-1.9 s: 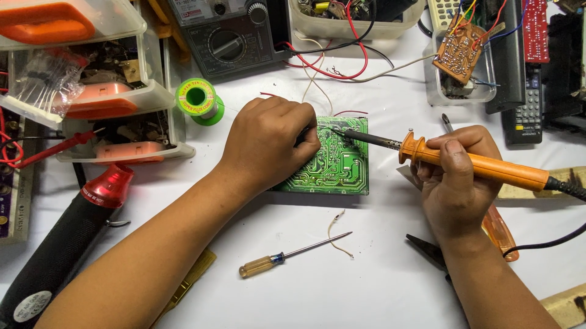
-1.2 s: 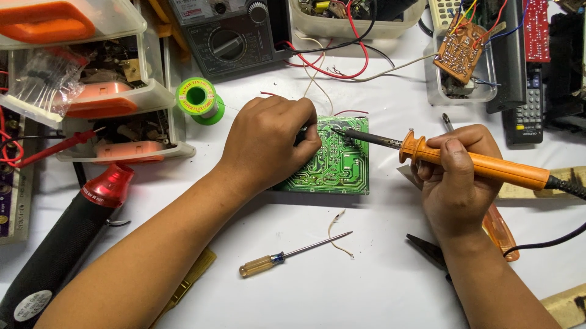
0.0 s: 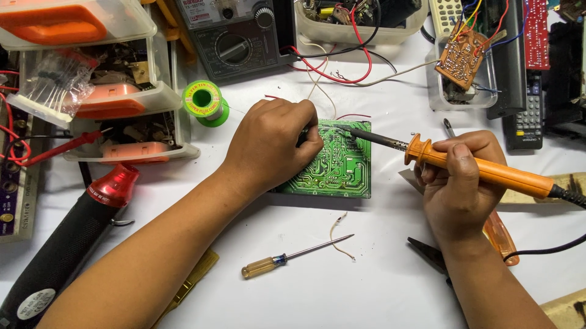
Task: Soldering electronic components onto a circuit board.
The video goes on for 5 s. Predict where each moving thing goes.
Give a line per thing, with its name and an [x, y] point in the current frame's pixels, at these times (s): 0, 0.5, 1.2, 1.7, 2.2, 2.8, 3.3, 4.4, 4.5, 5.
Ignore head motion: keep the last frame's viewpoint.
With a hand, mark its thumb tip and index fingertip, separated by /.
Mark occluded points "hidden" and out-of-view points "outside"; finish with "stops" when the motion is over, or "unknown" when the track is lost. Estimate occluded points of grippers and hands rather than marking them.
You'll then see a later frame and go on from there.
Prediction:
orange soldering iron: [441, 159] [435, 158] [434, 159] [434, 158] [436, 156] [432, 156] [431, 159] [429, 160] [429, 160] [461, 154]
thin solder wire: [325, 127] [325, 128] [325, 128] [324, 127] [324, 124] [324, 125] [324, 126] [321, 125] [321, 125] [323, 115]
right hand: [456, 147]/[442, 153] [450, 145]/[437, 152] [448, 146]/[435, 153] [449, 145]/[435, 152] [452, 143]/[439, 150] [447, 144]/[433, 149] [444, 148]/[432, 151] [441, 150]/[431, 154] [440, 151]/[431, 154] [480, 139]/[465, 147]

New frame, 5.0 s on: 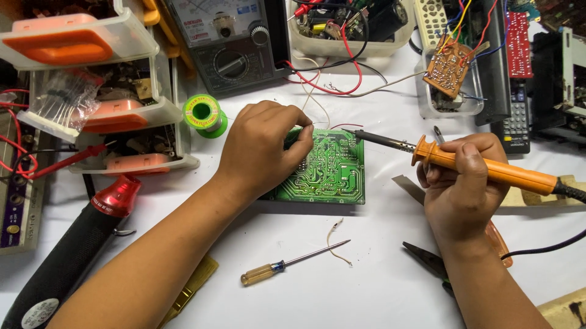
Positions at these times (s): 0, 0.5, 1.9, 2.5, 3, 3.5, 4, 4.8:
orange soldering iron: [449, 160] [448, 161] [435, 164] stops
thin solder wire: [317, 125] [326, 130] [325, 142] [326, 143] [325, 143] [325, 143] [326, 142] [330, 145]
left hand: [306, 131]/[303, 131] [316, 135]/[310, 132] [310, 144]/[307, 144] [313, 142]/[308, 142] [312, 141]/[305, 141] [312, 140]/[305, 140] [310, 143]/[307, 141] [316, 144]/[310, 144]
right hand: [465, 146]/[453, 153] [462, 149]/[451, 159] [446, 149]/[433, 159] [447, 149]/[435, 159] stops

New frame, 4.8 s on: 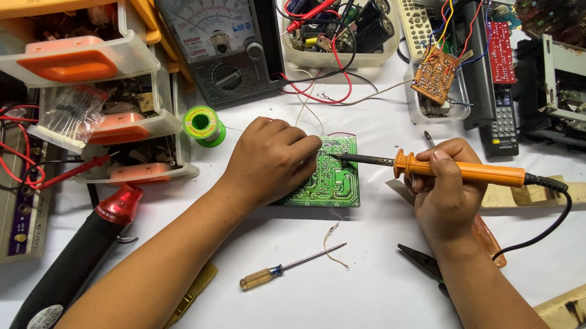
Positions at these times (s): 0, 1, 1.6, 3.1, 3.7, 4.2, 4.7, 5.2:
thin solder wire: [323, 152] [322, 153] [318, 152] [317, 153] [316, 152] [317, 151] [317, 147] [318, 141]
left hand: [310, 151]/[304, 151] [310, 149]/[305, 149] [303, 149]/[299, 149] [308, 154]/[299, 154] [303, 151]/[300, 151] [303, 150]/[299, 150] [309, 143]/[300, 148] [311, 144]/[307, 138]

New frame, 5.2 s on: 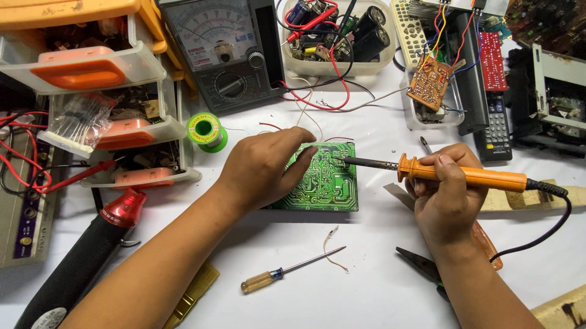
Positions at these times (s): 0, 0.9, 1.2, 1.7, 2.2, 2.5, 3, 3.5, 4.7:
orange soldering iron: [432, 172] [427, 173] [426, 174] [425, 174] [424, 174] [424, 174] [424, 174] [425, 174] [420, 174]
thin solder wire: [318, 146] [320, 159] stops
left hand: [311, 149]/[307, 143] [308, 158]/[303, 161] [310, 158]/[305, 159] [311, 159]/[304, 161] [313, 159]/[304, 161] [310, 159]/[304, 160] stops
right hand: [440, 160]/[428, 170] [437, 161]/[422, 170] [435, 161]/[423, 172] [436, 162]/[424, 171] [433, 161]/[422, 172] [433, 162]/[422, 172] [433, 160]/[422, 171] [434, 161]/[423, 171] [428, 161]/[418, 172]

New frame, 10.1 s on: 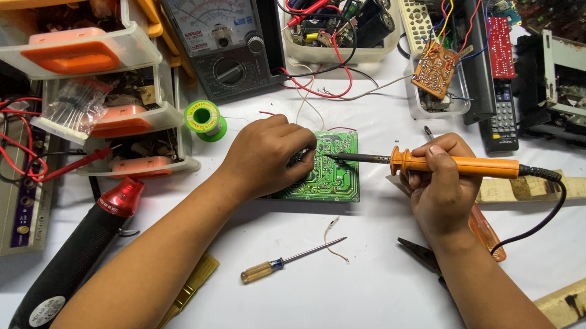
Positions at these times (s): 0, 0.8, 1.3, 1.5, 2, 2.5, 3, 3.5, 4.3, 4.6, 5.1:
orange soldering iron: [424, 163] [424, 163] [433, 159] [440, 159] [438, 162] [432, 164] stops
right hand: [433, 149]/[422, 161] [433, 150]/[422, 161] [444, 147]/[433, 156] [451, 147]/[442, 157] [448, 148]/[436, 160] [442, 149]/[432, 162] [436, 149]/[422, 159] [439, 149]/[430, 162] stops

